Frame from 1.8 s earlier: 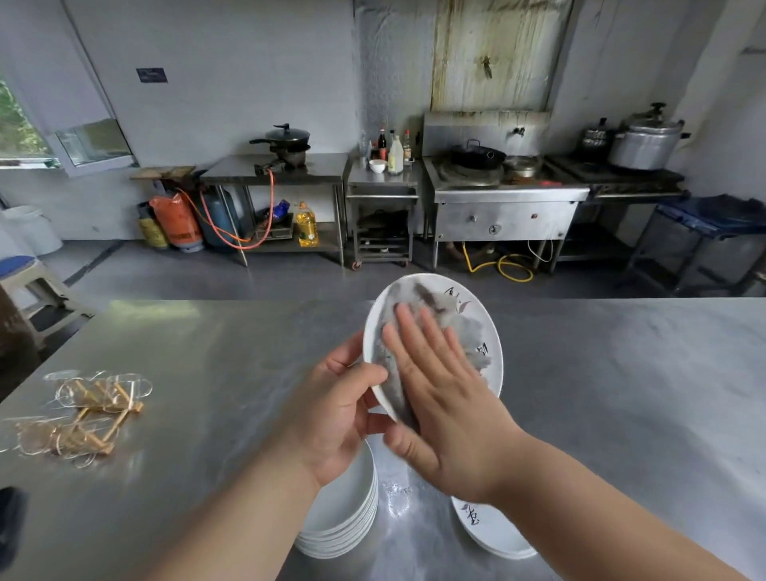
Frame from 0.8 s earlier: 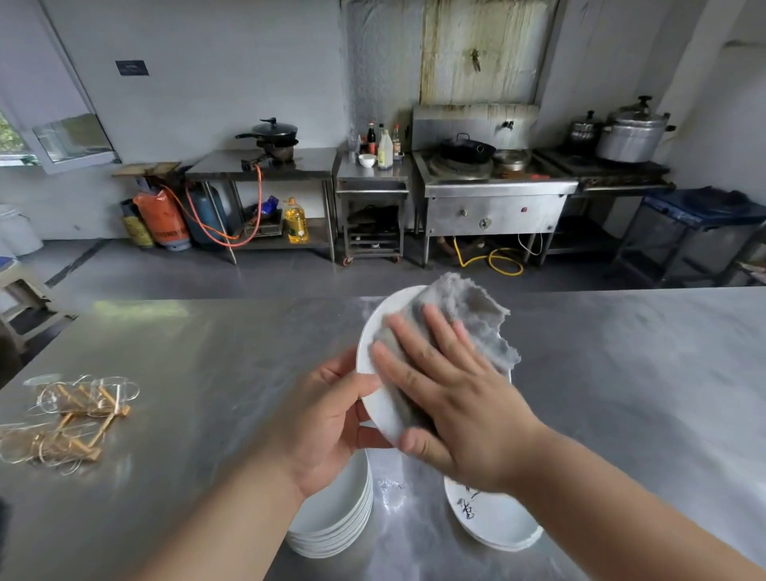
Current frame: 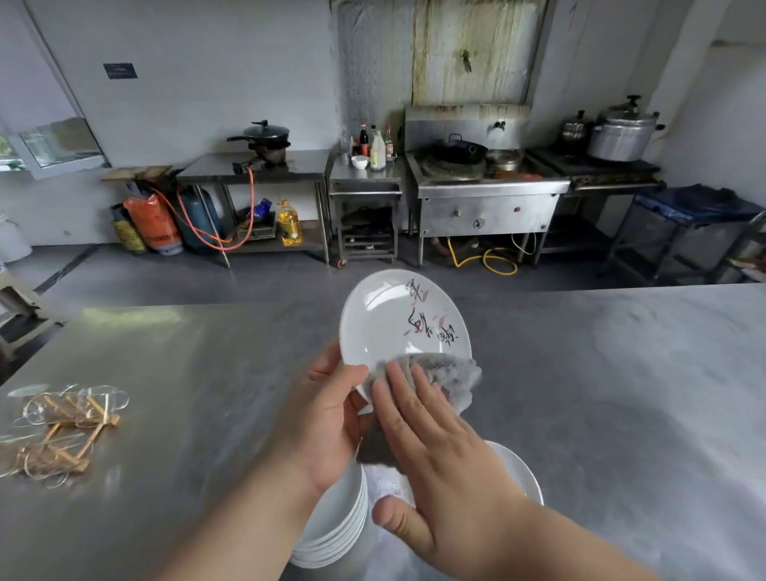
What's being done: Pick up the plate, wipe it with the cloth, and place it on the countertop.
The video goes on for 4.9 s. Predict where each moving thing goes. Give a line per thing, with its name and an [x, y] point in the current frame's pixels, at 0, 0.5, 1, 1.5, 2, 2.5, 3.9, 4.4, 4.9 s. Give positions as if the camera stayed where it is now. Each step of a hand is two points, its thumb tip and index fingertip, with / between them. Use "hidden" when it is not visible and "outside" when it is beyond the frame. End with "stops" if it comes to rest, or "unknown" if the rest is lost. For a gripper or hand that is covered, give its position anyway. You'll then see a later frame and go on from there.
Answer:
white plate with calligraphy: [406, 344] [411, 344] [433, 377] [433, 399] [413, 357] [405, 341] [392, 357] [395, 335] [403, 353]
gray cloth: [425, 393] [434, 390] [455, 342] [461, 336] [453, 338] [452, 353] [454, 355] [440, 362] [463, 347]
left hand: [373, 368]/[378, 329] [371, 368]/[380, 332] [387, 393]/[400, 353] [379, 400]/[406, 366] [364, 384]/[381, 337] [385, 406]/[393, 339] [354, 363]/[384, 327] [378, 364]/[393, 324] [368, 353]/[394, 332]
right hand: [372, 494]/[380, 386] [387, 462]/[375, 368] [401, 419]/[392, 335] [400, 403]/[395, 322] [437, 369]/[446, 301] [427, 380]/[443, 321] [442, 381]/[442, 317] [399, 401]/[430, 332] [453, 363]/[452, 317]

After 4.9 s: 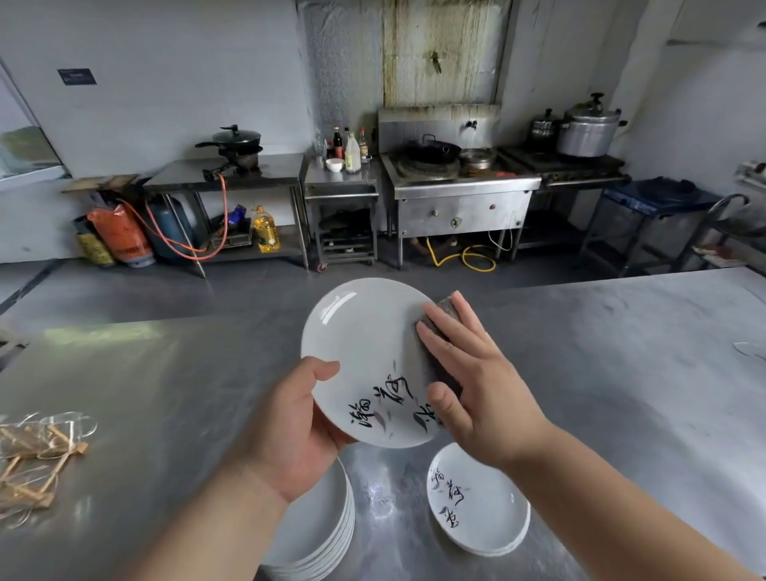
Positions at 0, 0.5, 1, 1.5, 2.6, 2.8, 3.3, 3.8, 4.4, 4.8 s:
white plate with calligraphy: [378, 363] [377, 353] [384, 390] [396, 391] [383, 375] [390, 375] [399, 396] [394, 389] [391, 348] [381, 358]
gray cloth: [438, 353] [433, 366] [474, 427] [479, 425] [422, 366] [424, 338] [403, 336] [406, 352] [433, 369] [426, 342]
left hand: [341, 366]/[368, 342] [355, 380]/[370, 344] [334, 384]/[350, 367] [319, 368]/[357, 439] [348, 367]/[362, 333] [354, 370]/[368, 333] [366, 382]/[382, 342] [363, 375]/[382, 336] [352, 354]/[367, 319] [345, 326]/[380, 320]
right hand: [428, 372]/[427, 323] [424, 377]/[428, 332] [456, 363]/[455, 388] [467, 360]/[469, 381] [370, 471]/[376, 364] [374, 429]/[364, 337] [372, 397]/[365, 310] [403, 362]/[394, 297] [434, 377]/[455, 318] [438, 316]/[427, 274]

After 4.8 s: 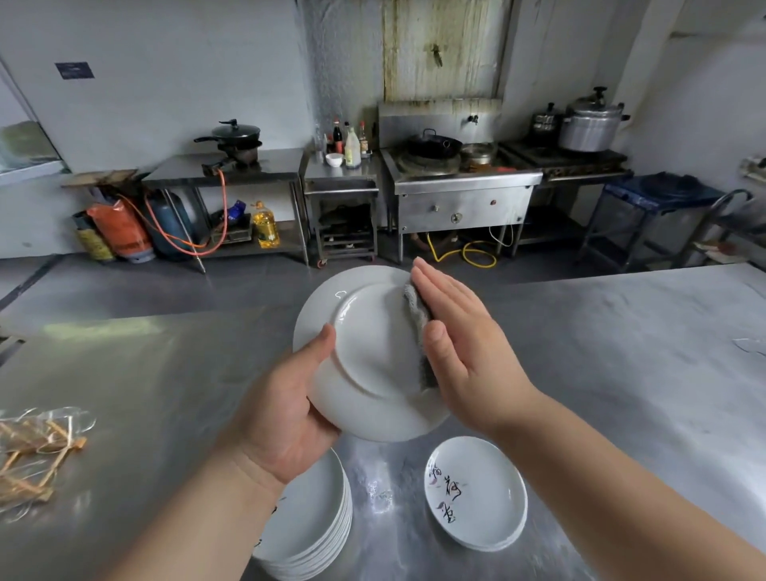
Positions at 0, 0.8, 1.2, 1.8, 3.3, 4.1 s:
white plate with calligraphy: [376, 353] [381, 337] [400, 369] [386, 330] [489, 480] [486, 482]
gray cloth: [421, 338] [424, 360] [447, 339] [426, 337] [595, 545] [547, 537]
left hand: [338, 322]/[376, 316] [343, 335]/[371, 315] [345, 336]/[376, 325] [342, 335]/[375, 322] [429, 454]/[421, 494] [429, 477]/[429, 472]
right hand: [432, 311]/[423, 269] [408, 382]/[434, 321] [441, 312]/[428, 276] [413, 345]/[438, 297] [533, 459]/[553, 492] [522, 494]/[527, 489]

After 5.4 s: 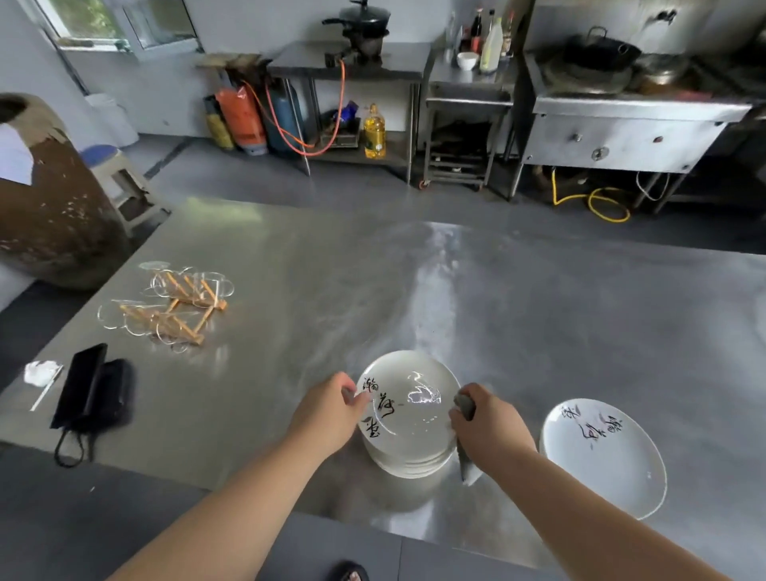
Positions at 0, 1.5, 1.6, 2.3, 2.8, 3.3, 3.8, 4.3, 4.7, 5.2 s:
white plate with calligraphy: [408, 404] [578, 313] [612, 329] [689, 324] [661, 287] [670, 303] [721, 370] [727, 376] [666, 339] [672, 329]
gray cloth: [466, 437] [610, 333] [670, 301] [677, 314] [713, 331] [737, 308] outside outside [698, 397] outside
left hand: [368, 390]/[351, 396] [510, 336]/[529, 298] [536, 351]/[553, 306] [583, 359]/[600, 291] [549, 323]/[579, 269] [564, 340]/[591, 288] [613, 377]/[642, 339] [631, 391]/[632, 334] [572, 335]/[597, 316] [575, 334]/[600, 300]
right hand: [458, 411]/[462, 407] [558, 419]/[563, 309] [607, 392]/[619, 278] [616, 458]/[581, 315] [659, 482]/[605, 336] [678, 421]/[667, 303] [689, 370]/[677, 235] [704, 398]/[666, 256] [664, 561]/[588, 382] [711, 452]/[685, 336]

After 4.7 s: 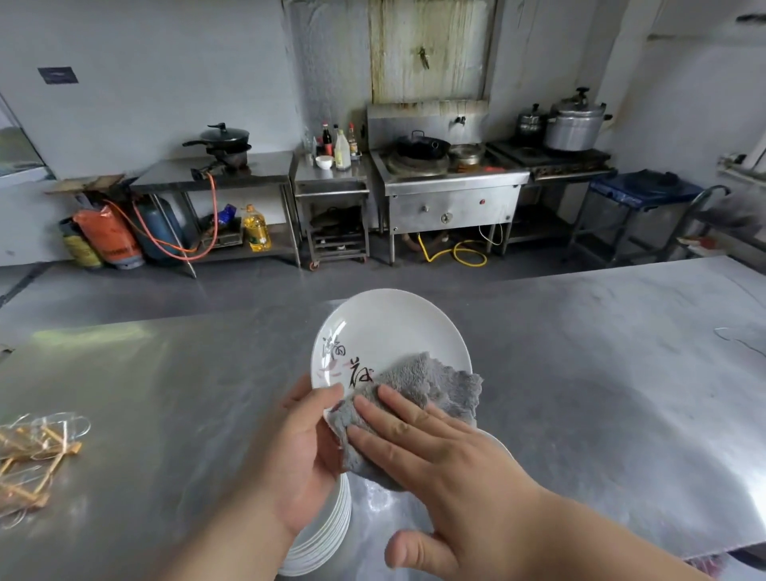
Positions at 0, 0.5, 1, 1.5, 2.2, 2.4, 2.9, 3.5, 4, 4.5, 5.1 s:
white plate with calligraphy: [391, 371] [388, 364] [394, 357] [418, 397] [403, 411] [432, 437] [472, 438] [488, 382] [451, 386] [439, 396] [457, 420]
gray cloth: [409, 407] [458, 357] [456, 348] [446, 319] [510, 480] [549, 478] [567, 482] [566, 373] [496, 388] [466, 396] [457, 353]
left hand: [343, 385]/[368, 364] [344, 384]/[362, 353] [351, 379]/[367, 345] [373, 398]/[394, 379] [355, 421]/[372, 405] [378, 431]/[398, 412] [411, 421]/[438, 410] [389, 345]/[441, 369] [416, 365]/[439, 356] [400, 374]/[425, 363] [421, 384]/[440, 359]
right hand: [386, 539]/[354, 419] [430, 444]/[430, 362] [424, 418]/[432, 341] [385, 414]/[387, 317] [473, 413]/[475, 436] [504, 397]/[495, 435] [537, 396]/[529, 433] [576, 366]/[536, 363] [464, 466]/[446, 382] [429, 500]/[410, 394] [441, 383]/[424, 323]

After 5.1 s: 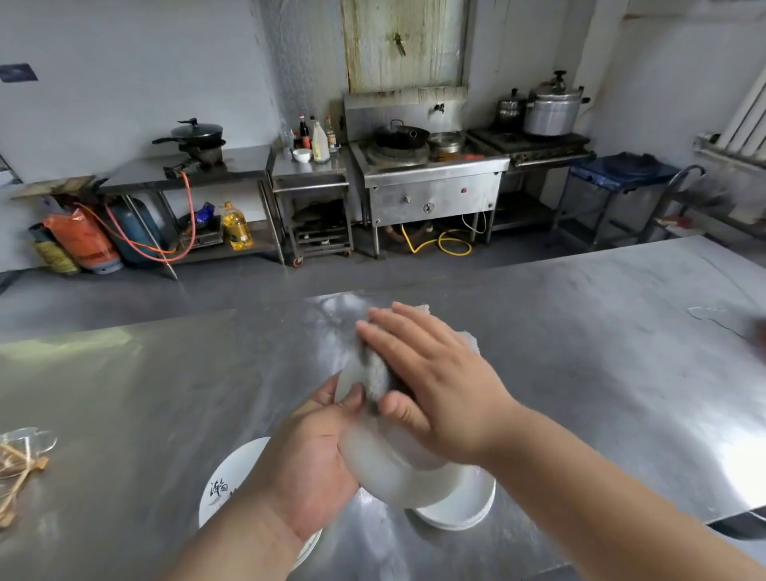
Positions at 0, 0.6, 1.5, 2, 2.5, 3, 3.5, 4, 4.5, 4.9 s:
white plate with calligraphy: [405, 422] [370, 352] [387, 361] [372, 351] [382, 335] [372, 341] [402, 356] [457, 451] [464, 463] [447, 470]
gray cloth: [401, 353] [411, 363] [435, 338] [412, 338] [435, 321] [416, 339] [454, 345] [562, 500] [538, 498] [512, 497]
left hand: [367, 386]/[389, 359] [320, 337]/[349, 316] [364, 370]/[385, 346] [343, 351]/[378, 336] [354, 342]/[384, 323] [356, 348]/[379, 331] [379, 362]/[406, 344] [425, 442]/[423, 456] [414, 460]/[408, 439] [403, 464]/[403, 454]
right hand: [378, 387]/[371, 322] [425, 388]/[437, 325] [437, 337]/[427, 300] [422, 342]/[437, 298] [443, 332]/[435, 284] [412, 362]/[429, 309] [467, 351]/[464, 317] [507, 435]/[503, 452] [505, 456]/[509, 435] [485, 464]/[493, 457]

